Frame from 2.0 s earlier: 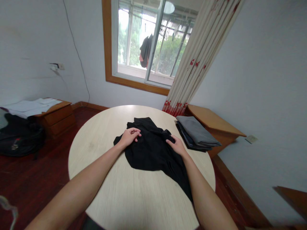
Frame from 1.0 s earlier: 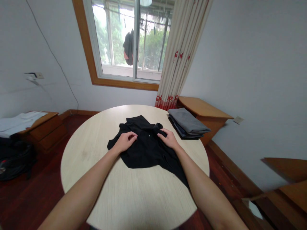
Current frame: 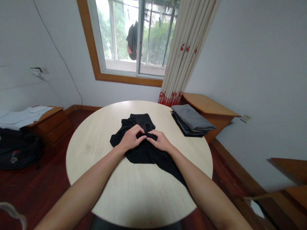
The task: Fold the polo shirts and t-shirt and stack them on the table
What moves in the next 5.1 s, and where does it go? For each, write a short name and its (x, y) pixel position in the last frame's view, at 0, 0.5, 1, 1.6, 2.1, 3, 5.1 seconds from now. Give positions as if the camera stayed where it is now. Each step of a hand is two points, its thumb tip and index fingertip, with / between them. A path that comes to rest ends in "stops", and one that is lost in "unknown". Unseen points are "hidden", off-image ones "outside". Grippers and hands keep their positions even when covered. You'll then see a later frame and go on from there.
black polo shirt: (143, 143) (144, 143) (144, 144) (144, 143) (143, 144) (146, 143) (150, 146)
left hand: (146, 136)/(144, 135) (146, 139)/(142, 139) (145, 140)/(142, 141) (143, 140)/(145, 139) (140, 144)/(142, 143) (142, 143)/(143, 142) (149, 141)/(146, 140)

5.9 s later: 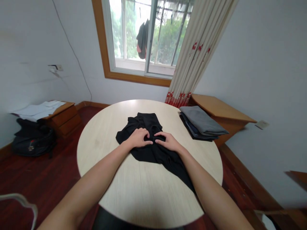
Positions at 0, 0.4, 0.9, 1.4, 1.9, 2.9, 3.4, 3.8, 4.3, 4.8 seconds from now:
black polo shirt: (150, 144) (148, 143) (150, 139) (153, 149) (152, 140) hidden hidden (115, 113) (110, 116) (110, 116)
grey polo shirt: (202, 120) (202, 120) (202, 120) (202, 120) (202, 120) (202, 120) (202, 120) (202, 120) (201, 118) (196, 122)
left hand: (152, 143)/(148, 138) (136, 154)/(136, 131) (134, 128)/(133, 126) (137, 117)/(135, 120) (138, 125)/(134, 116) unknown
right hand: (156, 140)/(154, 136) (166, 134)/(165, 130) (169, 135)/(172, 124) (171, 147)/(164, 135) (167, 131)/(168, 125) (171, 124)/(168, 125) (162, 134)/(161, 135) (172, 128)/(171, 127) (196, 129)/(199, 123) (182, 128)/(177, 127)

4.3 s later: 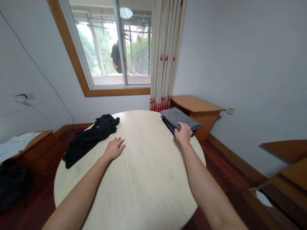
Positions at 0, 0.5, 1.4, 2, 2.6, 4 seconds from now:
grey polo shirt: (180, 118) (175, 123) (136, 140) (138, 141) (143, 146) (132, 164)
left hand: (124, 145)/(123, 140) (124, 145)/(124, 140) (114, 135)/(111, 129) (120, 146)/(127, 144) (119, 142)/(116, 136) unknown
right hand: (176, 129)/(178, 123) (163, 132)/(158, 132) (147, 139)/(146, 140) (152, 149)/(148, 148) (164, 124)/(163, 126) (142, 148)/(139, 133)

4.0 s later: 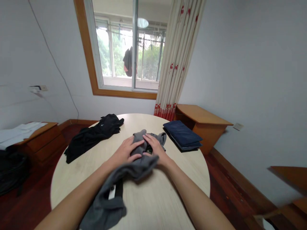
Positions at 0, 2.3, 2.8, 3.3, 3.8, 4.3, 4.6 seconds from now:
grey polo shirt: (132, 167) (143, 170) (109, 127) (128, 153) (141, 150) (135, 143) (137, 146)
right hand: (144, 152)/(143, 136) (138, 155)/(133, 152) (146, 142)/(145, 137) (135, 160)/(138, 137) (152, 140)/(153, 138) (166, 134)/(165, 138) (170, 130)/(167, 136)

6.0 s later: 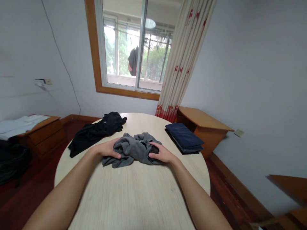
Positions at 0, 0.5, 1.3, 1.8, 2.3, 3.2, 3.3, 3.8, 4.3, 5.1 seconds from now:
grey polo shirt: (134, 149) (134, 148) (141, 145) (135, 139) (140, 138) (138, 144) stops
left hand: (122, 156)/(128, 140) (122, 144)/(124, 136) unknown
right hand: (149, 156)/(149, 143) (149, 157)/(149, 143) (157, 142)/(158, 136) (156, 141)/(157, 135) (161, 139)/(163, 134) (155, 142)/(157, 137) (155, 143)/(156, 137) (155, 143)/(156, 137) stops

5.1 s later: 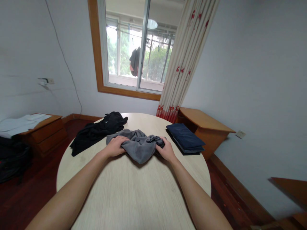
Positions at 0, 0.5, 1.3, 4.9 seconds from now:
grey polo shirt: (139, 146) (139, 146) (138, 146) (120, 131)
right hand: (155, 145)/(155, 139) (155, 145)/(155, 139) (155, 145)/(156, 139) (149, 147)/(148, 147)

